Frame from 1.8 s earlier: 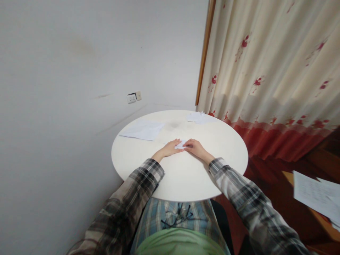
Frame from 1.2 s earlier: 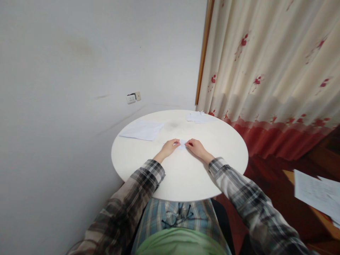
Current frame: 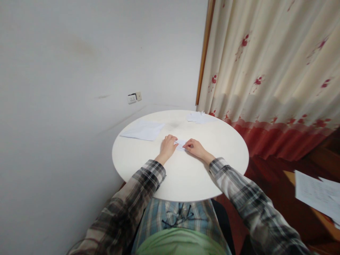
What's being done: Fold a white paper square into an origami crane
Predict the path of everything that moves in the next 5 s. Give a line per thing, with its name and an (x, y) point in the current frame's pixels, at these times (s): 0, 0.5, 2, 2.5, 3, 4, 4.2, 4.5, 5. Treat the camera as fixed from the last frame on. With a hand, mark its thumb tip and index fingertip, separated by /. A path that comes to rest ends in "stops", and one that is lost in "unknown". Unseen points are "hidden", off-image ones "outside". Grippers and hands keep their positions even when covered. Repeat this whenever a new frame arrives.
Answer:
left hand: (177, 144)/(178, 141) (180, 145)/(182, 146) (183, 145)/(184, 146) (181, 147)/(184, 147) (185, 151)/(186, 147) (182, 147)/(187, 145) stops

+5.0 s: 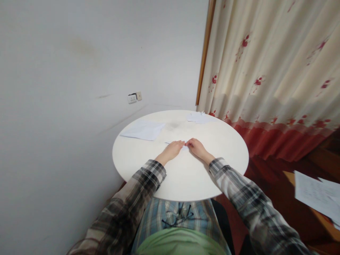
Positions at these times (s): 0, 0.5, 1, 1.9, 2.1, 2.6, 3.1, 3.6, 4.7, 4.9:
left hand: (183, 147)/(186, 145) (187, 151)/(186, 143) (187, 151)/(186, 143) (184, 148)/(185, 147) (184, 148)/(185, 147) (182, 147)/(182, 144) (183, 147)/(186, 148) (185, 149)/(189, 146) (180, 144)/(178, 140) (178, 144)/(176, 139)
right hand: (189, 145)/(186, 146) (195, 144)/(192, 142) (195, 142)/(193, 137) (187, 147)/(188, 145) (187, 147)/(187, 144) (187, 146)/(185, 144) (189, 148)/(186, 147) (188, 147)/(187, 148) (186, 145)/(187, 140) (188, 143)/(190, 139)

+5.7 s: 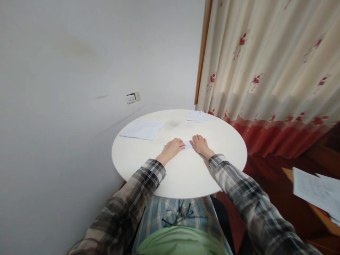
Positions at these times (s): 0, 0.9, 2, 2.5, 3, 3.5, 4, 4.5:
folded white origami paper: (185, 145) (180, 129) (184, 143) stops
left hand: (185, 148)/(186, 147) (175, 133)/(177, 131) (184, 140)/(184, 140) (185, 143)/(181, 139) (186, 142)/(181, 140) (183, 138)/(181, 140) (185, 142)/(182, 142) (183, 141)/(178, 140)
right hand: (191, 141)/(193, 139) (202, 130)/(200, 131) (185, 141)/(192, 138) (185, 141)/(191, 135) (185, 142)/(186, 138) (185, 141)/(186, 137) (184, 142)/(186, 138) (186, 140)/(187, 140)

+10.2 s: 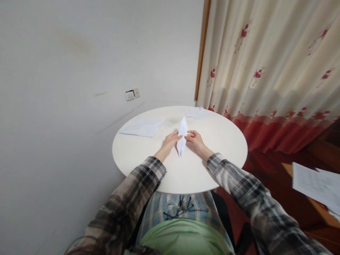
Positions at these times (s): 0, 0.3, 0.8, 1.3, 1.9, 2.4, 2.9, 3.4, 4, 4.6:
folded white origami paper: (182, 137) (183, 136) (186, 139) (187, 145) (186, 141) (190, 137) (195, 134) (194, 132) (190, 132) (180, 138)
left hand: (184, 136)/(182, 133) (185, 138)/(185, 137) (188, 143)/(188, 140) (189, 146)/(189, 145) (188, 142)/(188, 142) (192, 148)/(192, 148) (192, 147)/(193, 149) (181, 133)/(185, 136) (185, 137)/(188, 132) (180, 135)/(179, 132)
right hand: (185, 137)/(188, 133) (185, 136)/(188, 132) (183, 138)/(179, 136) (192, 129)/(188, 129) (185, 136)/(182, 138) (191, 128)/(186, 129) (200, 125)/(194, 126) (197, 130)/(195, 128) (190, 132)/(191, 129) (186, 135)/(183, 132)

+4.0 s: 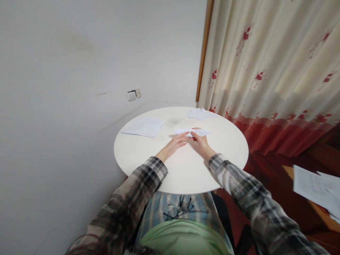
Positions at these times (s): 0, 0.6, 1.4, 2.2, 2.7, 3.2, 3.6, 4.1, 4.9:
folded white origami paper: (191, 132) (181, 138) (186, 137) (184, 136) (185, 138) stops
left hand: (186, 138)/(189, 133) (181, 136)/(180, 132) (182, 139)/(184, 130) (183, 134)/(181, 133) (185, 136)/(181, 136) (185, 136)/(181, 136) (184, 135)/(181, 136) (185, 136)/(181, 136) (184, 134)/(184, 136)
right hand: (192, 133)/(192, 130) (187, 136)/(184, 133) (190, 134)/(188, 135) (187, 137)/(187, 136) (187, 136)/(187, 137) (187, 136)/(189, 137) (187, 136)/(190, 137) (187, 135)/(191, 138) (185, 138)/(188, 138)

